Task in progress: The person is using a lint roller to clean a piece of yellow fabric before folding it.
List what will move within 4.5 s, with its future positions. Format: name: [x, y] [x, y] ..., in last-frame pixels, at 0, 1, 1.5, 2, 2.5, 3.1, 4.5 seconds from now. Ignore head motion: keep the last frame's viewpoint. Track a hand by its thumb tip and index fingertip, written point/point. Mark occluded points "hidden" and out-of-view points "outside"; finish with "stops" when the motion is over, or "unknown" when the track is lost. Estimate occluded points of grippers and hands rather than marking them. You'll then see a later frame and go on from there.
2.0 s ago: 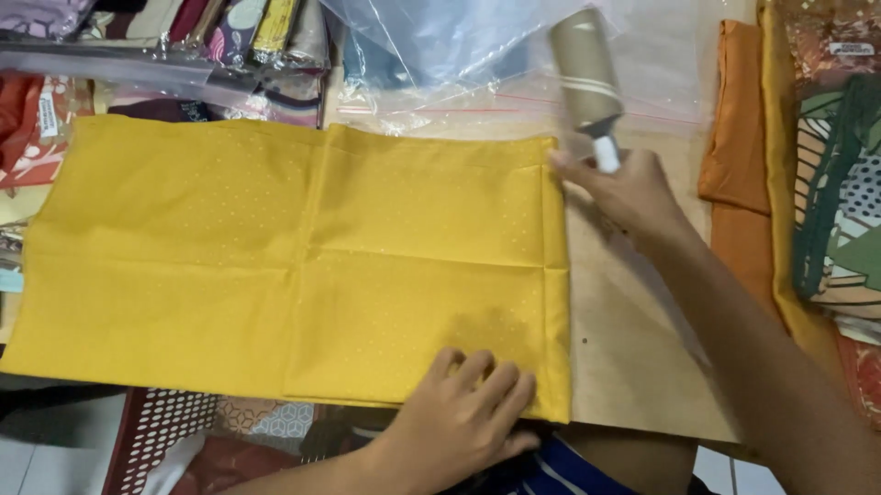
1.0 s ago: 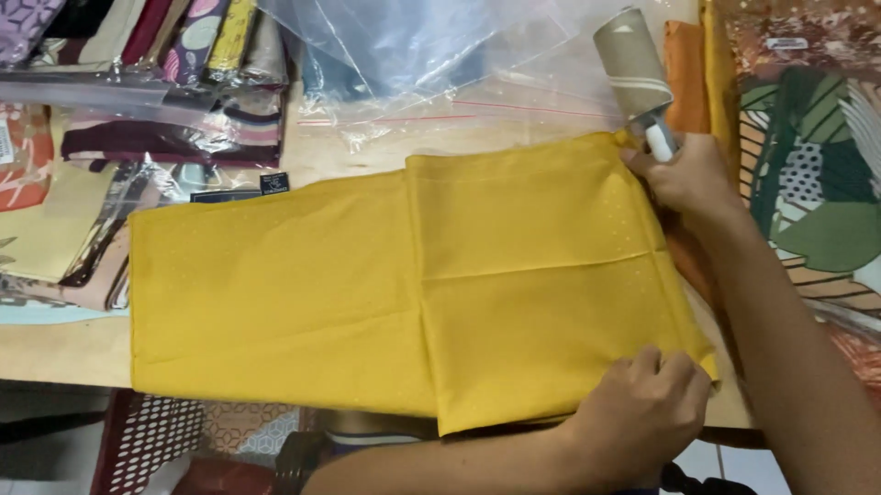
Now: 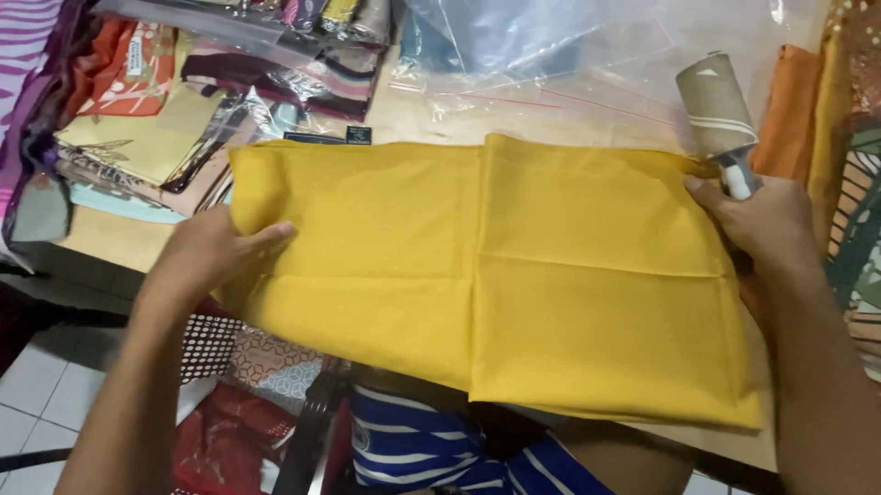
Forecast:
yellow fabric: [479, 272] [456, 243] [458, 249] [447, 257] stops
lint roller: [720, 121] [716, 135] [688, 293] [653, 421] [671, 414] [696, 399] [778, 191]
left hand: [284, 236]/[260, 245] [462, 302]/[446, 271] [492, 391]/[486, 372] [544, 371]/[525, 361] [581, 380]/[609, 334] [603, 339]/[593, 322] [688, 296]/[707, 253]
right hand: [694, 190]/[729, 213] [698, 194]/[735, 219] [766, 341]/[786, 385] [749, 410]/[757, 442] [779, 417]/[794, 450] [809, 389]/[815, 417] [841, 217]/[837, 241]

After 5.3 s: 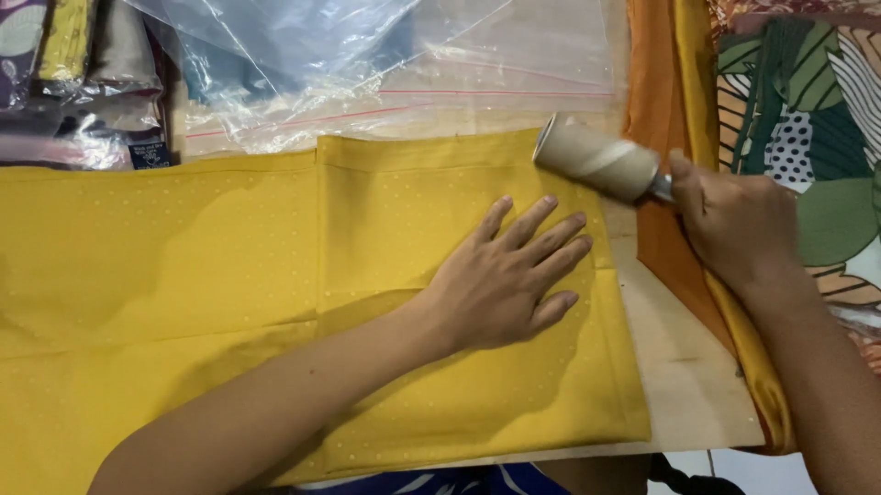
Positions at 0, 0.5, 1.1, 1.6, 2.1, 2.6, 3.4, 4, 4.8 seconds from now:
yellow fabric: [319, 305] [378, 315] [390, 302] [290, 302] stops
lint roller: [608, 165] [680, 93] [611, 223] [644, 198] [622, 274] [629, 437] [572, 349] [520, 380] outside
left hand: [570, 299]/[581, 234] [577, 111]/[574, 89] [589, 114]/[574, 112] [588, 90]/[572, 99] [568, 231]/[588, 199] [571, 229]/[587, 196] [571, 231]/[585, 200] [567, 229]/[579, 198] [560, 225]/[575, 196]
right hand: [682, 162]/[703, 215] [725, 136]/[720, 188] [678, 234]/[701, 265] [725, 206]/[707, 240] [713, 270]/[731, 284] [721, 367]/[750, 406] [669, 338]/[690, 366] [626, 364]/[636, 384] [529, 453]/[544, 451]

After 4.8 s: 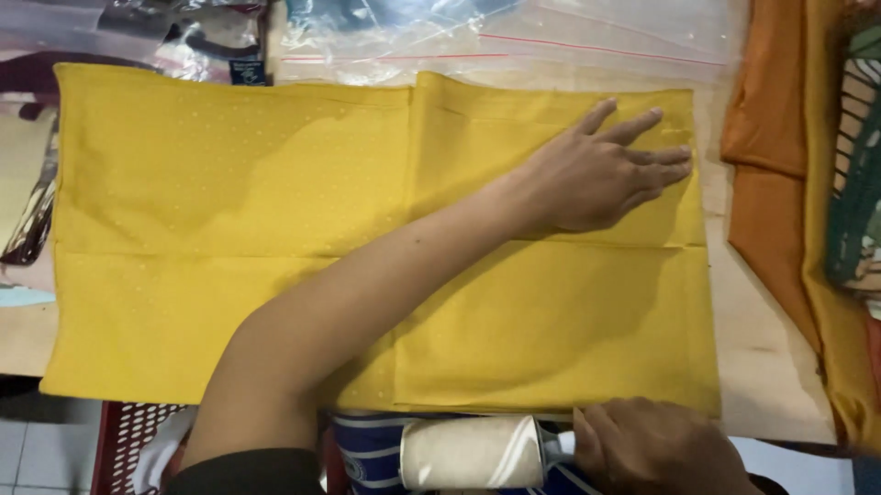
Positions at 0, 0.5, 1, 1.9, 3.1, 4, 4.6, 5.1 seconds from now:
lint roller: [489, 451] [483, 415] [491, 408] [523, 247] [497, 111] [593, 121] [500, 138] [518, 135]
left hand: [663, 194]/[683, 166] [663, 190]/[686, 162] [668, 189]/[690, 163] [542, 413]/[579, 382] [541, 297]/[528, 209] [541, 292]/[514, 196] stops
right hand: [587, 420]/[602, 421] [578, 397]/[590, 410] [565, 397]/[593, 401] [615, 277]/[586, 251] [575, 146]/[568, 110] [687, 159]/[666, 121] [580, 168]/[568, 125] [605, 167]/[586, 129]

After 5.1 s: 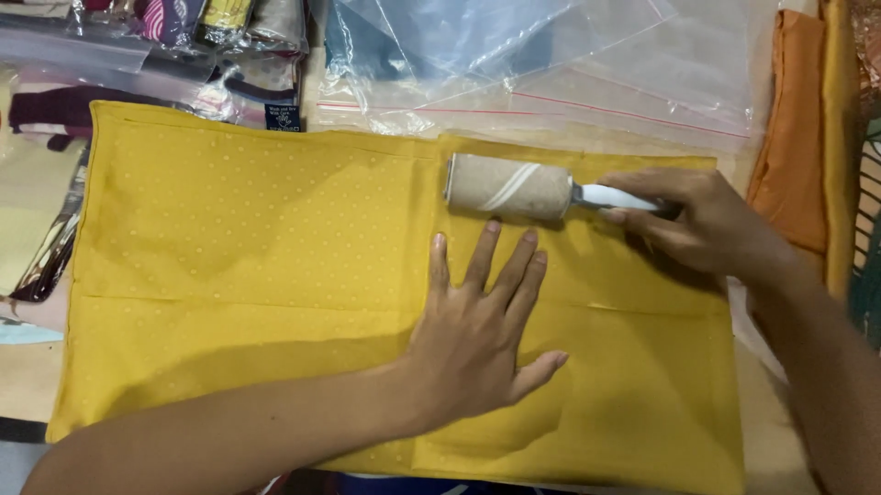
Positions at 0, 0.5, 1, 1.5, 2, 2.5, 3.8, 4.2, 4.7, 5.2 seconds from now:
lint roller: [534, 190] [622, 202] [665, 183] [679, 197] [672, 206] [700, 284] [702, 457] [553, 462] [543, 493] [642, 474]
left hand: [563, 353]/[538, 256] [555, 324]/[526, 259] [549, 319]/[512, 212] [546, 316]/[513, 210] [546, 315]/[513, 207] [546, 316]/[511, 210] [509, 274]/[518, 215] [506, 280]/[514, 214] [507, 278]/[510, 215] [514, 279]/[517, 213]
right hand: [618, 225]/[600, 187] [710, 242]/[689, 207] [737, 208]/[763, 246] [748, 213]/[768, 256] [747, 217]/[763, 247] [775, 279]/[766, 286] [784, 486]/[774, 476] [646, 489]/[658, 465] outside/[649, 483] outside/[745, 477]

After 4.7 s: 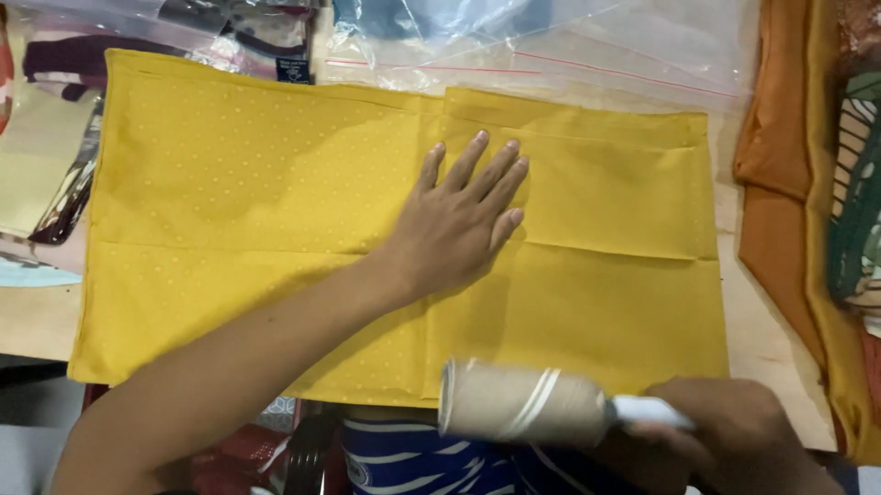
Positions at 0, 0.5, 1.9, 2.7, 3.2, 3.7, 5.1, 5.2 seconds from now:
yellow fabric: [388, 234] [388, 234] [456, 280] [522, 257] [590, 254] [420, 242] [452, 232] [495, 226]
lint roller: [551, 407] [636, 401] [833, 240] stops
left hand: [514, 219]/[517, 160] [521, 218]/[524, 156] [699, 120]/[694, 124] [777, 62]/[784, 68] unknown
right hand: [641, 435]/[646, 407] [727, 447]/[734, 407] [695, 393]/[719, 393] [850, 404]/[868, 402] outside [616, 361]/[736, 383] [600, 293]/[605, 290] [643, 287]/[644, 293]

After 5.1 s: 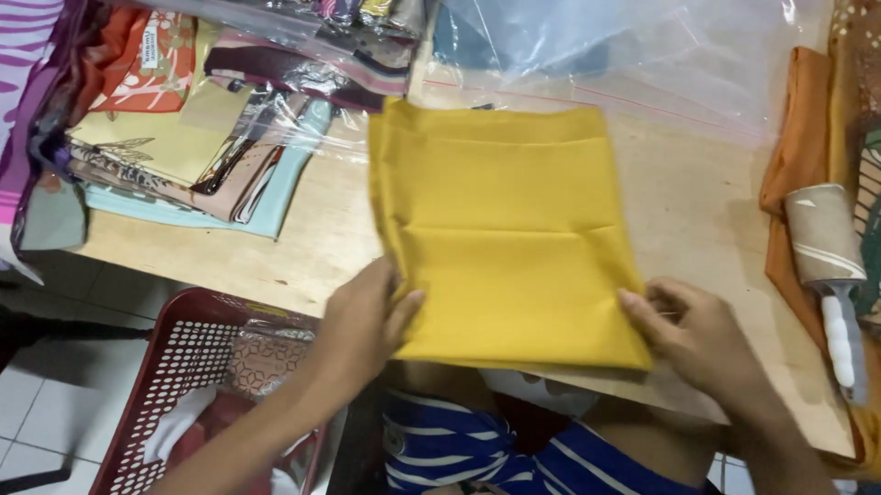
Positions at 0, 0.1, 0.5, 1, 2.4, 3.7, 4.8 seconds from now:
yellow fabric: [509, 237] [547, 233] [568, 235] [563, 237] stops
lint roller: [831, 275] [831, 275] [831, 275] [831, 275] [807, 266] [648, 186] [650, 182]
left hand: [416, 293]/[404, 285] [449, 288]/[437, 280] [466, 283]/[424, 273] [455, 294]/[432, 281] [542, 292]/[537, 220] [565, 230]/[546, 165] unknown
right hand: [630, 305]/[633, 307] [668, 303]/[669, 312] [676, 327]/[707, 358] [650, 348]/[704, 380] [797, 312]/[852, 299] [679, 225]/[696, 235] [690, 228]/[699, 204]

